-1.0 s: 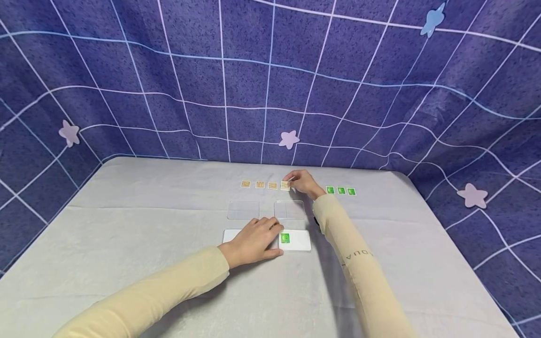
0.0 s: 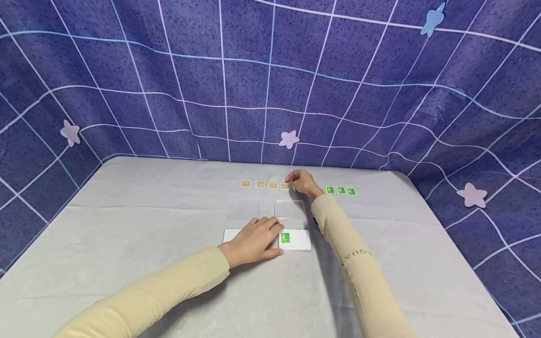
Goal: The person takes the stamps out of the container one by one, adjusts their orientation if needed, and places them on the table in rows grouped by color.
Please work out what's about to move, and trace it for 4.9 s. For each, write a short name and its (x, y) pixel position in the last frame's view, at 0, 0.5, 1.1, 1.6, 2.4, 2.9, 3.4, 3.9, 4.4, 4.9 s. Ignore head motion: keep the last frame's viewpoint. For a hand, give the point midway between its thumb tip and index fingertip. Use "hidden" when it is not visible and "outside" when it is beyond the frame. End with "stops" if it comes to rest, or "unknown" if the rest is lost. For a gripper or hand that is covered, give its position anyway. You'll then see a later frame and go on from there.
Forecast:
right hand: (283, 183) (285, 183) (288, 188) (293, 199) (294, 221) (288, 229) (286, 232) stops

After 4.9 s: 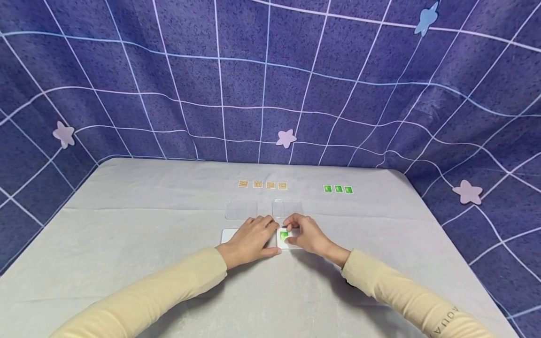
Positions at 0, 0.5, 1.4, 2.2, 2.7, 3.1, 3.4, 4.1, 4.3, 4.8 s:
green stamp: (284, 236) (285, 235) (285, 236) (294, 222) (305, 209) (312, 200) (314, 195) (318, 188) stops
right hand: (280, 234) (280, 236) (282, 232) (291, 218) (301, 206) (308, 196) (312, 191) (315, 184) stops

